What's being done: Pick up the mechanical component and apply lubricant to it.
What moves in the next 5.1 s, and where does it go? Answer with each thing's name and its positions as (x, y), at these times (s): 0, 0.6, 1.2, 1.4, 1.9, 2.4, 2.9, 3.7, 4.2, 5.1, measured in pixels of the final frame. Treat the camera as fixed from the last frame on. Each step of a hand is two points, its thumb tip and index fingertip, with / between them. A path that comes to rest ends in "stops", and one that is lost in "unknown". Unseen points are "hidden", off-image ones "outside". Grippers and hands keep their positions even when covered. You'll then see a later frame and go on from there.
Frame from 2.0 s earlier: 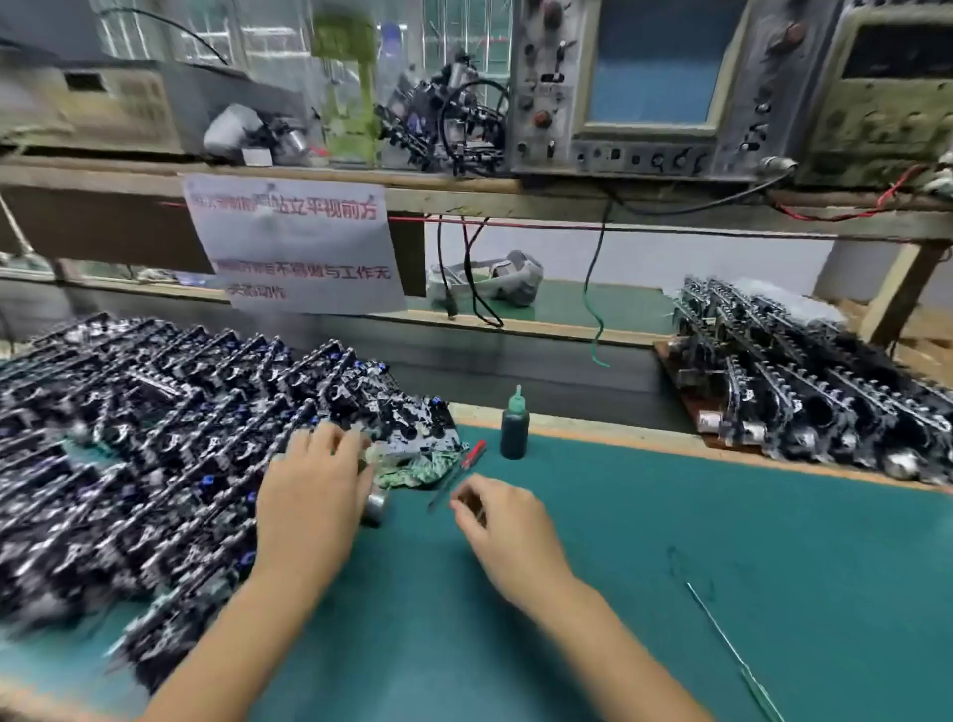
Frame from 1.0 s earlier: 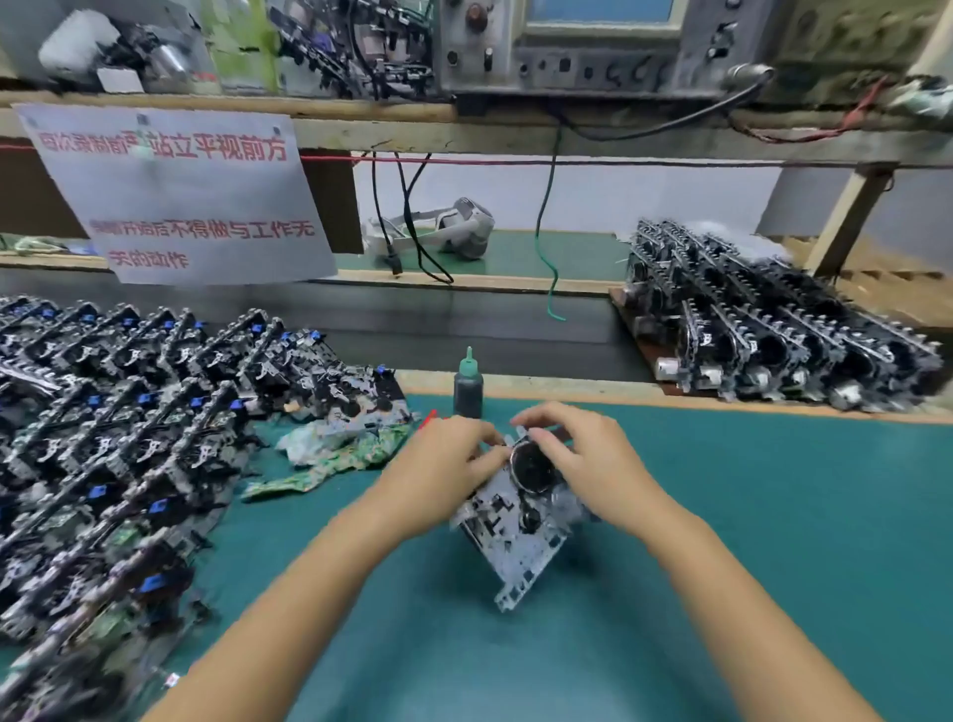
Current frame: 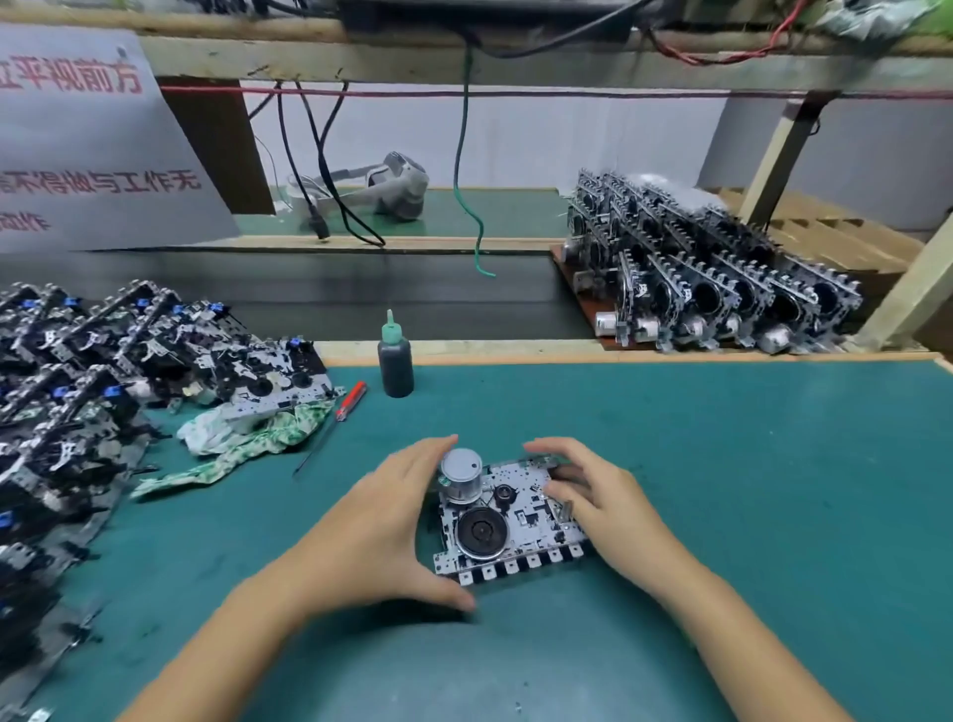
metal cassette mechanism with motor: (506, 517) (508, 516) (509, 516) (509, 523) (504, 524) (502, 494) (470, 474) (468, 501) stops
green-handled screwdriver: (636, 584) (636, 584) (636, 584) (636, 584) (636, 584) (636, 584) (636, 584) (578, 544) (589, 558) (621, 572)
left hand: (486, 613)/(469, 433) (477, 590)/(473, 439) (487, 581)/(483, 451) (488, 600)/(478, 448) (482, 599)/(477, 441) (487, 565)/(449, 407) (420, 411)/(515, 437) (431, 434)/(506, 464) (434, 430)/(509, 469) (443, 434)/(510, 468)
right hand: (548, 484)/(520, 452) (548, 486)/(526, 465) (551, 487)/(531, 468) (564, 481)/(535, 465) (523, 609)/(510, 443) (517, 569)/(499, 457) (525, 470)/(529, 491) (515, 499)/(530, 539) (512, 509)/(544, 557) (506, 499)/(571, 548)

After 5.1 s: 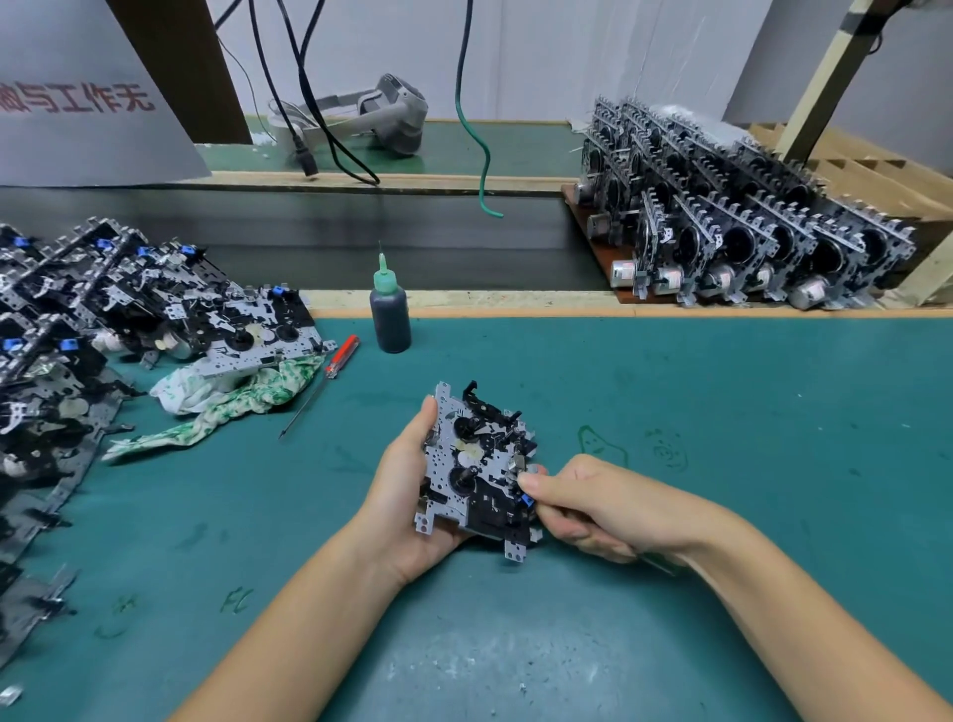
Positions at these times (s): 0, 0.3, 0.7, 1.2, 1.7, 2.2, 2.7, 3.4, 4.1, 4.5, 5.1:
metal cassette mechanism with motor: (476, 472) (477, 452) (465, 467) (501, 490) (506, 479) (507, 468) (513, 476) (514, 480) (514, 485) (498, 459) (455, 432)
green-handled screwdriver: (643, 557) (651, 543) (567, 429) hidden hidden hidden hidden hidden hidden hidden hidden
left hand: (442, 395)/(517, 433) (415, 380)/(514, 429) (419, 368)/(522, 435) (441, 389)/(458, 477) (507, 564)/(430, 565) (500, 540)/(421, 540) (505, 580)/(426, 552) (481, 546)/(415, 547) (504, 583)/(429, 558) (490, 533)/(409, 536) (472, 489)/(417, 499)
right hand: (512, 468)/(583, 523) (557, 423)/(599, 493) (571, 431)/(554, 442) (548, 538)/(599, 507) (550, 511)/(598, 498) (542, 514)/(589, 502) (535, 530)/(592, 504) (549, 535)/(599, 511) (534, 535)/(593, 510) (536, 510)/(575, 485) (382, 337)/(413, 299)

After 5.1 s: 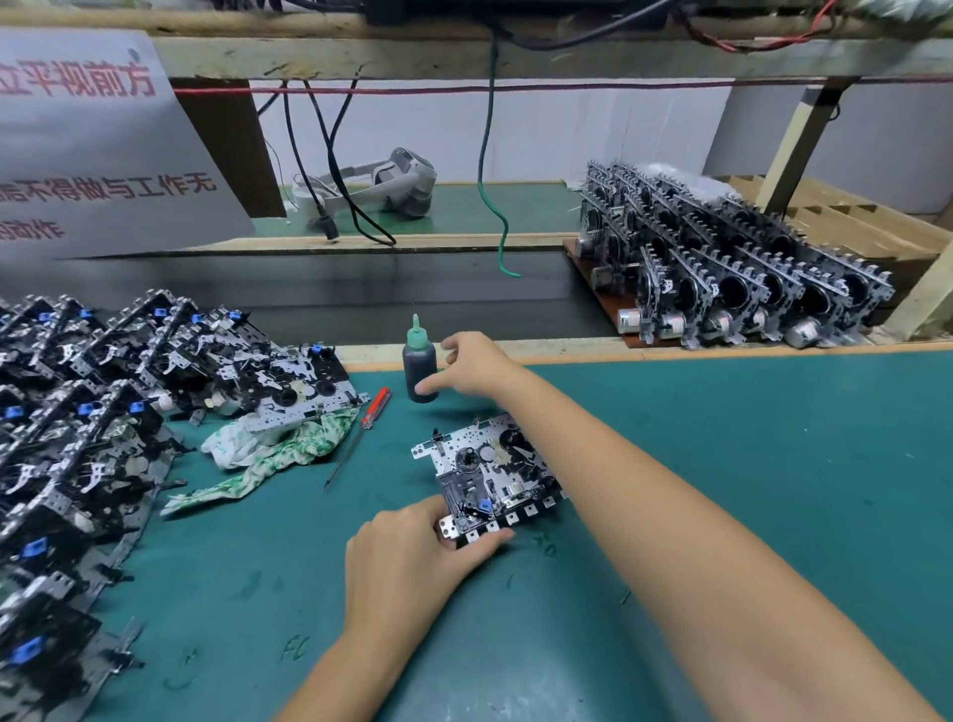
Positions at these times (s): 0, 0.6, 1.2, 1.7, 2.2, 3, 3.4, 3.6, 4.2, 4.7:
dark lubricant bottle with green nozzle: (420, 365) (418, 368) (628, 448) (640, 472) (630, 473) (627, 475) (627, 473) (626, 472) (670, 458) (542, 360)
left hand: (513, 531)/(458, 543) (513, 530)/(442, 543) (516, 530)/(450, 558) (514, 532)/(462, 555) (513, 530)/(463, 552) (513, 530)/(470, 547) (512, 530)/(461, 559) (515, 530)/(462, 559) (513, 530)/(452, 557) (510, 526)/(441, 556)
right hand: (414, 388)/(439, 352) (403, 376)/(411, 361) (611, 426)/(617, 426) (633, 450)/(628, 458) (615, 452)/(615, 459) (610, 453)/(612, 457) (610, 454)/(614, 462) (608, 450)/(609, 457) (649, 423)/(658, 438) (517, 372)/(534, 341)

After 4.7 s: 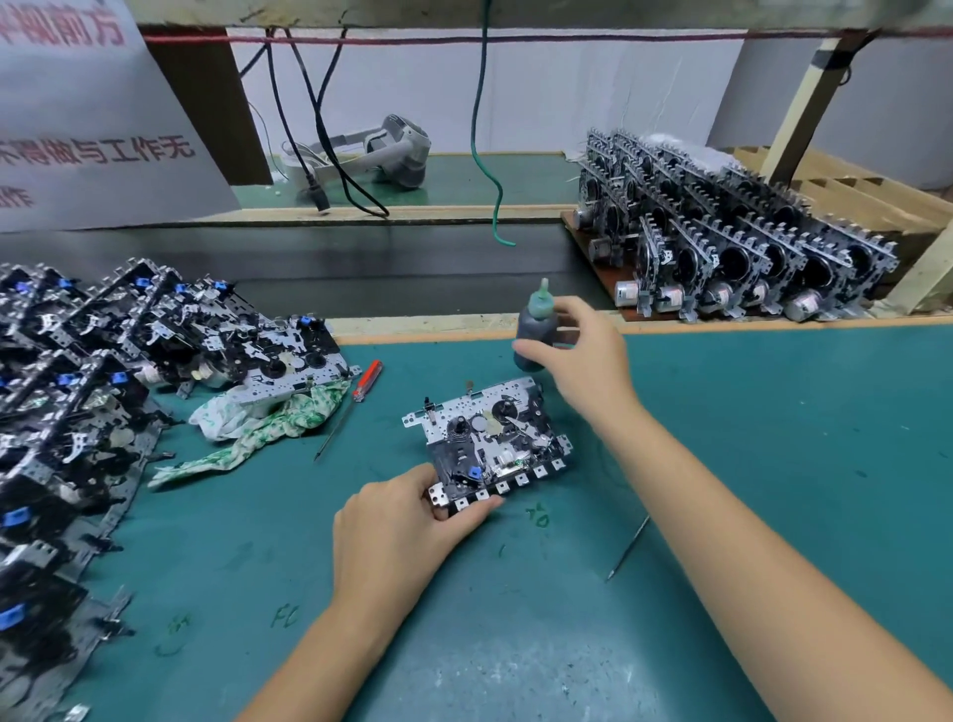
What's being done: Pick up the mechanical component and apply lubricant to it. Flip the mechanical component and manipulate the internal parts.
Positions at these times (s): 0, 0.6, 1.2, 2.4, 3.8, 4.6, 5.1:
metal cassette mechanism with motor: (488, 444) (489, 442) (513, 461) (524, 471) stops
dark lubricant bottle with green nozzle: (536, 330) (483, 344) stops
left hand: (501, 496)/(431, 526) (500, 498)/(456, 515) (515, 529)/(449, 534) (516, 526)/(474, 539) (560, 442)/(559, 424) (552, 450)/(557, 448) (560, 449)/(557, 448)
right hand: (510, 342)/(528, 310) (544, 365)/(566, 399) (548, 513)/(594, 489) (555, 510)/(613, 500) (538, 500)/(533, 448) (526, 496)/(529, 454) (527, 493)/(525, 453)

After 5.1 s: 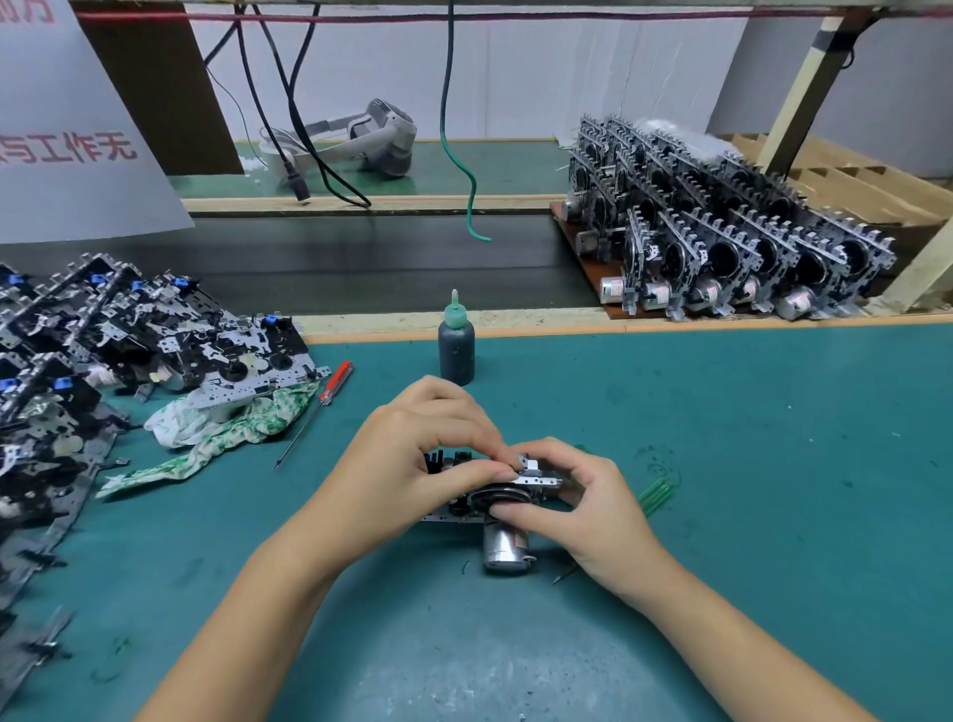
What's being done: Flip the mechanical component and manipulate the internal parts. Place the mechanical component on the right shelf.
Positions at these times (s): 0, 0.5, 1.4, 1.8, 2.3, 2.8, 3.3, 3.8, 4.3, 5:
metal cassette mechanism with motor: (488, 494) (489, 494) (487, 496) (487, 494) (487, 494) (484, 494) (463, 494) (930, 372) outside outside
left hand: (521, 467)/(519, 465) (526, 466)/(527, 462) (517, 460)/(529, 463) (518, 463)/(530, 466) (517, 462)/(524, 464) (513, 467)/(523, 460) (426, 465)/(409, 468) (897, 293)/(884, 290) outside outside
right hand: (489, 510)/(489, 467) (487, 506)/(489, 465) (526, 511)/(522, 484) (543, 521)/(538, 503) (538, 517)/(544, 507) (558, 463)/(541, 466) (484, 467)/(532, 460) outside outside outside

